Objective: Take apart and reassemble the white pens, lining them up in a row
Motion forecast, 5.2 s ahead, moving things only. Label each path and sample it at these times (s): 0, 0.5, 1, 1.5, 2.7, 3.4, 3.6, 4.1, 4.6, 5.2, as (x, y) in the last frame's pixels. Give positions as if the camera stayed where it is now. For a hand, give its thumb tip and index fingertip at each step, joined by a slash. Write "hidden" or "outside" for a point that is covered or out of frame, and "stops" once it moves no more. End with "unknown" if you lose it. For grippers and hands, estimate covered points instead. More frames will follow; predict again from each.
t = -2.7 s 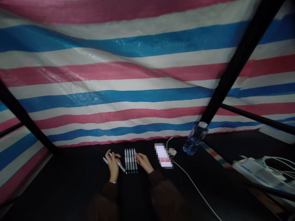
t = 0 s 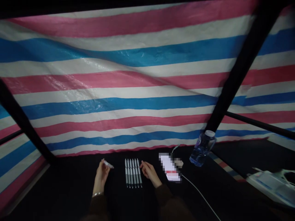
white pen: hidden (131, 161) (134, 168) (133, 172) (133, 174) (131, 172) stops
right hand: (142, 160)/(141, 167) (146, 155)/(143, 169) (141, 160)/(146, 172) (140, 163)/(145, 171) (141, 168)/(147, 177) (140, 169)/(144, 172) (142, 165)/(144, 175) (141, 165)/(141, 168) (141, 165)/(140, 168) (140, 170)/(139, 167)

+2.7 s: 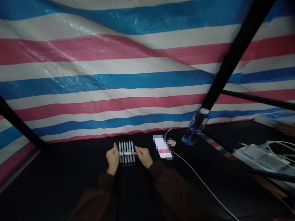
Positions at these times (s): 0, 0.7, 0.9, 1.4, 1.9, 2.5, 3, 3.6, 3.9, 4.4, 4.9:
white pen: (125, 153) (124, 152) (124, 151) (123, 151) (123, 151) (123, 150) (120, 150) (116, 149) (116, 149) (117, 150) (118, 151)
left hand: (117, 145)/(117, 156) (116, 144)/(117, 155) (114, 144)/(116, 155) (114, 144)/(116, 155) (115, 144)/(116, 155) (114, 144)/(117, 154) (110, 145)/(114, 152) (107, 146)/(112, 151) (107, 146)/(112, 152) (108, 145)/(113, 152) (110, 144)/(113, 154)
right hand: (134, 148)/(140, 156) (133, 149)/(137, 152) (135, 145)/(137, 155) (134, 146)/(134, 149) (134, 146)/(134, 149) (133, 151)/(132, 148) (134, 148)/(134, 147) (142, 143)/(142, 143) (142, 143)/(142, 143) (142, 143)/(142, 142) (135, 148)/(134, 148)

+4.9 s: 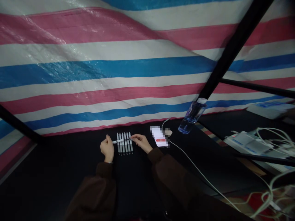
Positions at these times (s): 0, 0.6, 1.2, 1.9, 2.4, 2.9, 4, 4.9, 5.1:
white pen: (116, 142) (110, 138) (109, 136) (116, 139) (116, 140) hidden (120, 139) stops
gray pen grip section with refill: (132, 139) (139, 130) (148, 130) (135, 136) (135, 137) (135, 138) (133, 139) (131, 137) (131, 138)
right hand: (133, 139)/(131, 139) (140, 130)/(140, 136) (149, 127)/(146, 133) (133, 136)/(136, 140) (133, 137)/(135, 140) (132, 138)/(135, 140) (131, 140)/(130, 139) (133, 140)/(132, 136) (133, 139)/(132, 138)

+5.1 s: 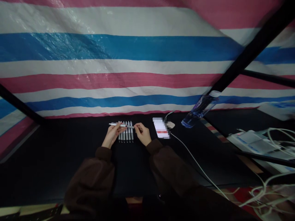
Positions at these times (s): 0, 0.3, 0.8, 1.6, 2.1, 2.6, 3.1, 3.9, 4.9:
white pen: (119, 125) (120, 125) (119, 125) (120, 126) (121, 126) (110, 130) (110, 132) (111, 132) (111, 129)
left hand: (121, 122)/(122, 124) (122, 122)/(123, 124) (122, 122)/(123, 124) (122, 123)/(123, 126) (122, 122)/(123, 126) (103, 121)/(105, 128) (101, 123)/(104, 132) (101, 124)/(103, 132) (111, 124)/(110, 122)
right hand: (134, 128)/(133, 127) (134, 128)/(133, 130) (132, 129)/(132, 131) (131, 130)/(132, 133) (130, 131)/(132, 134) (133, 128)/(134, 135) stops

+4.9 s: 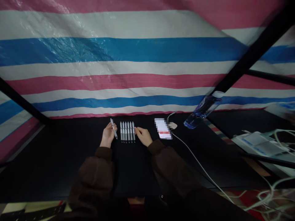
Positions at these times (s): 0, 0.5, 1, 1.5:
left hand: (114, 124)/(112, 123) (116, 126)/(114, 123) (117, 126)/(116, 123) (119, 126)/(120, 126)

